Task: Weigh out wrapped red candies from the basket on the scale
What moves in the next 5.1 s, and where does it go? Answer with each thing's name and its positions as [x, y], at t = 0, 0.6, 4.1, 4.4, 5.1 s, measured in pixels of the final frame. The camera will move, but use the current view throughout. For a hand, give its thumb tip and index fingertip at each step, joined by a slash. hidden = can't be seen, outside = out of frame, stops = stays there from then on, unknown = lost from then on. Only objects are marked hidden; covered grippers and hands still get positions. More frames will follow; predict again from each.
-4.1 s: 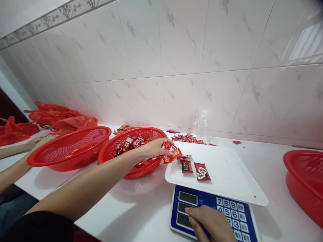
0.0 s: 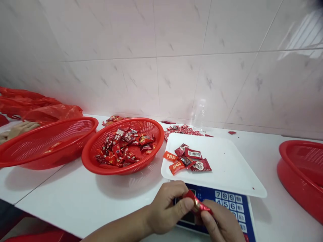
shiny red wrapped candy: [198, 204] [205, 210] [194, 220] [192, 222] [191, 231]
left hand: [195, 204]/[193, 213] [199, 209]/[195, 219] outside/[183, 225] outside/[187, 230] outside/[188, 233]
right hand: [203, 215]/[197, 223] [199, 212]/[204, 224] unknown

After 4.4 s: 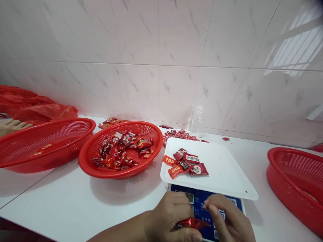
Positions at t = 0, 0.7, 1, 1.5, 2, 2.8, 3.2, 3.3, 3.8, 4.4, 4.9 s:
shiny red wrapped candy: [193, 223] [190, 235] [190, 234] [191, 232] [192, 231] [193, 231] [194, 231] [194, 231] [193, 232] [193, 233] [194, 229]
handful of red and orange wrapped candies: [185, 164] [185, 164] [185, 164] [178, 160] [180, 162] [176, 159] [180, 155] [181, 155] [177, 156] [174, 158] [197, 145]
right hand: [209, 204]/[207, 206] [196, 175]/[192, 168] [183, 177]/[180, 166] [167, 179]/[163, 165] [179, 173]/[177, 153] [176, 163]/[175, 158] [181, 154]/[182, 149] [181, 152]/[182, 148] [171, 160]/[176, 152] [172, 163]/[172, 156] [194, 150]/[193, 146]

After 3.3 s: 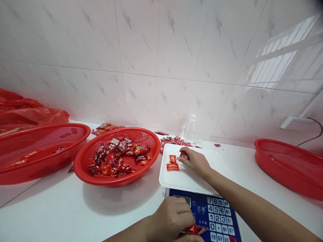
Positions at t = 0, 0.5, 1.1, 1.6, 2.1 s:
shiny red wrapped candy: [194, 230] [194, 230] [194, 230] [195, 226] [199, 224]
handful of red and orange wrapped candies: [178, 161] [175, 162] [172, 164] [194, 151] [301, 180]
left hand: outside/[189, 234] outside/[190, 235] outside/[189, 235] outside/[190, 232] [204, 238]/[192, 229]
right hand: [179, 157]/[180, 153] [170, 165]/[174, 158] [170, 168]/[170, 161] [191, 155]/[190, 151] [289, 164]/[291, 160]

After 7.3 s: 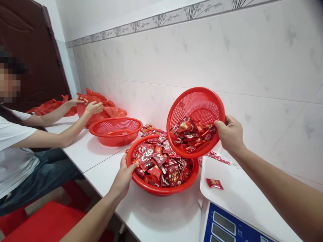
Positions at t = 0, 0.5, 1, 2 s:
red plastic colander basket: [196, 122] [197, 121] [195, 115] [212, 94]
red basket heaped with candies: [149, 166] [173, 160] [174, 158] [176, 159]
right hand: [216, 123]/[218, 125] [216, 124]/[221, 129] [213, 124]/[222, 129] [238, 121]/[248, 130]

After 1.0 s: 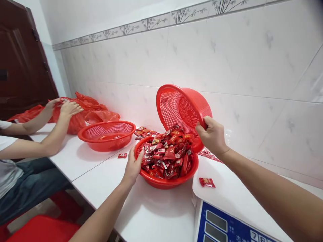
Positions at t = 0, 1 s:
red plastic colander basket: [184, 118] [197, 96]
left hand: [142, 150]/[136, 144] [156, 163]/[155, 150]
right hand: [200, 126]/[208, 131] [221, 122]/[230, 130]

